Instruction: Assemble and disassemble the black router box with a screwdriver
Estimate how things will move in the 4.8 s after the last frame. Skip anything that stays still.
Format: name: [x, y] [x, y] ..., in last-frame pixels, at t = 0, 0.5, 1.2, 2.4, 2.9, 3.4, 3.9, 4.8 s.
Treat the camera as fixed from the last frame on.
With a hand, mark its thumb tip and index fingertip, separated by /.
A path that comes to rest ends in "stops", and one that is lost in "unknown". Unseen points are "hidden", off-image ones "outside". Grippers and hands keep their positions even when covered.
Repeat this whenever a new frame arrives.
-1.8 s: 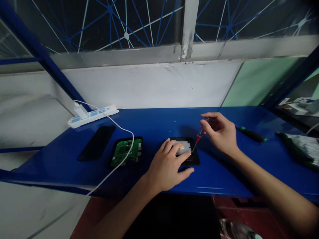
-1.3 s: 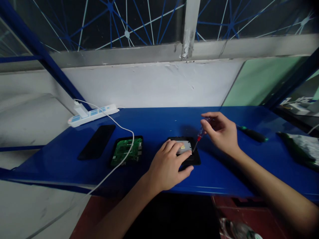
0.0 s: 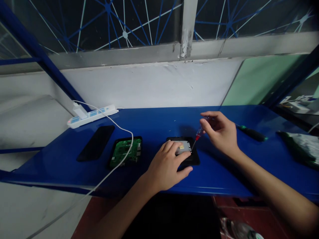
left hand: [191, 168]/[191, 155] [191, 167]/[191, 154] [190, 166]/[186, 148] [191, 167]/[182, 142] stops
right hand: [200, 120]/[201, 116] [200, 123]/[200, 116] [201, 130]/[193, 119] [204, 127]/[194, 116] [204, 129]/[194, 115] [196, 133]/[191, 122] [192, 136]/[191, 123] [202, 130]/[193, 114]

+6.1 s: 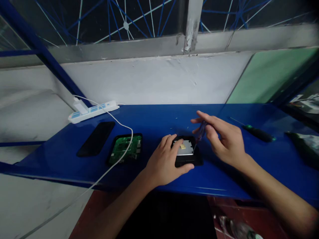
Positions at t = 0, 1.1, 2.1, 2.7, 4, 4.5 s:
small screwdriver with clear purple and red handle: [198, 137] [198, 138] [191, 126] [189, 131] [188, 134] [188, 134]
left hand: [191, 166]/[184, 142] [191, 167]/[183, 141] [182, 166]/[173, 142] [181, 164]/[172, 142] [181, 164]/[174, 149] [181, 165]/[174, 151]
right hand: [207, 129]/[197, 113] [198, 133]/[194, 124] [194, 126]/[198, 117] [196, 125]/[199, 116] [193, 127]/[196, 118] [194, 127]/[197, 116]

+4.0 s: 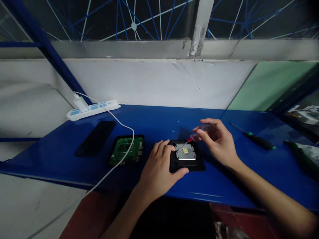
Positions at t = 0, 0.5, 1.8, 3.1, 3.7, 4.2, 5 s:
small screwdriver with clear purple and red handle: [192, 138] [192, 138] [190, 141] [180, 139] [181, 139] [181, 139] [183, 142]
left hand: [183, 168]/[176, 152] [183, 169]/[176, 155] [183, 168]/[177, 154] [187, 171]/[177, 142] [189, 176]/[178, 146] [188, 175]/[177, 144] [188, 175]/[178, 142]
right hand: [197, 132]/[200, 122] [199, 131]/[202, 121] [197, 143]/[194, 129] [184, 135]/[181, 123] [191, 134]/[183, 120] [185, 137]/[183, 119] [183, 138]/[181, 126]

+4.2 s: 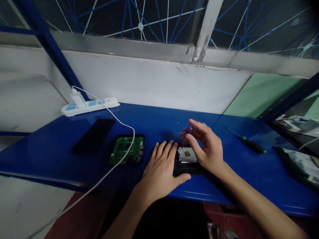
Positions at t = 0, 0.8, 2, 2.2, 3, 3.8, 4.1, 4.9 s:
right hand: [188, 138]/[189, 121] [187, 139]/[186, 127] [189, 137]/[188, 119] [185, 139]/[186, 126] [190, 136]/[186, 123] [189, 137]/[190, 117] [186, 139]/[184, 127] [186, 137]/[186, 120]

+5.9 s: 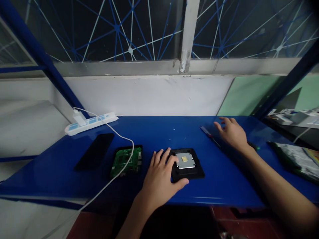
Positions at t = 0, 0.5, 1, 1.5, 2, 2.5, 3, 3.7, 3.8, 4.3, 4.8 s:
black router cover with metal plate: [186, 163] [227, 171] [236, 174] stops
green circuit board: [127, 161] [127, 161] [126, 160] [148, 164] [178, 156] [177, 157] [179, 157] [178, 157] [178, 158] [181, 150] [182, 152]
black router base shell: [126, 165] [126, 165] [125, 164] [148, 167] [178, 159] [178, 160] [179, 160] [177, 161] [178, 162] [180, 164] [184, 167]
left hand: [185, 179]/[178, 163] [227, 193]/[212, 168] [167, 167]/[160, 157] [173, 194]/[171, 180] [210, 193]/[204, 174] [174, 176]/[171, 141] [174, 178]/[170, 140] [173, 177]/[170, 140] [173, 177]/[170, 140] [173, 171]/[166, 135] [174, 169]/[173, 130]
right hand: [216, 122]/[219, 118] [221, 121]/[221, 117] [218, 124]/[216, 119] [214, 125]/[214, 122] [210, 127]/[208, 122] [196, 181]/[187, 155] [196, 178]/[190, 154] [194, 166]/[183, 143] [194, 165]/[183, 142] [195, 158]/[189, 134] [196, 160]/[192, 132]

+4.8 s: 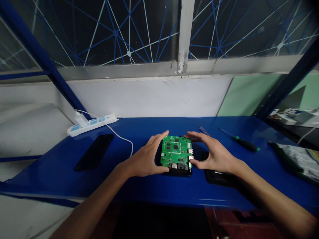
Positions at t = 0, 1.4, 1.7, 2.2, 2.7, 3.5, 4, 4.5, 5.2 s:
green circuit board: [177, 153] [180, 146] [180, 148] [184, 148] [177, 143] [175, 148] [175, 148] [178, 148] [183, 147]
left hand: [169, 170]/[169, 131] [175, 163]/[179, 133] [180, 161]/[188, 135] [191, 174]/[177, 126] [179, 162]/[164, 125] [169, 164]/[166, 132] [169, 164]/[167, 132] [179, 163]/[185, 134] [194, 170]/[173, 125]
right hand: [192, 161]/[187, 133] [187, 163]/[188, 128] [187, 165]/[187, 130] [187, 177]/[190, 126] [187, 163]/[191, 122] [187, 166]/[190, 125] [187, 166]/[190, 124] [188, 166]/[191, 125] [188, 169]/[191, 124]

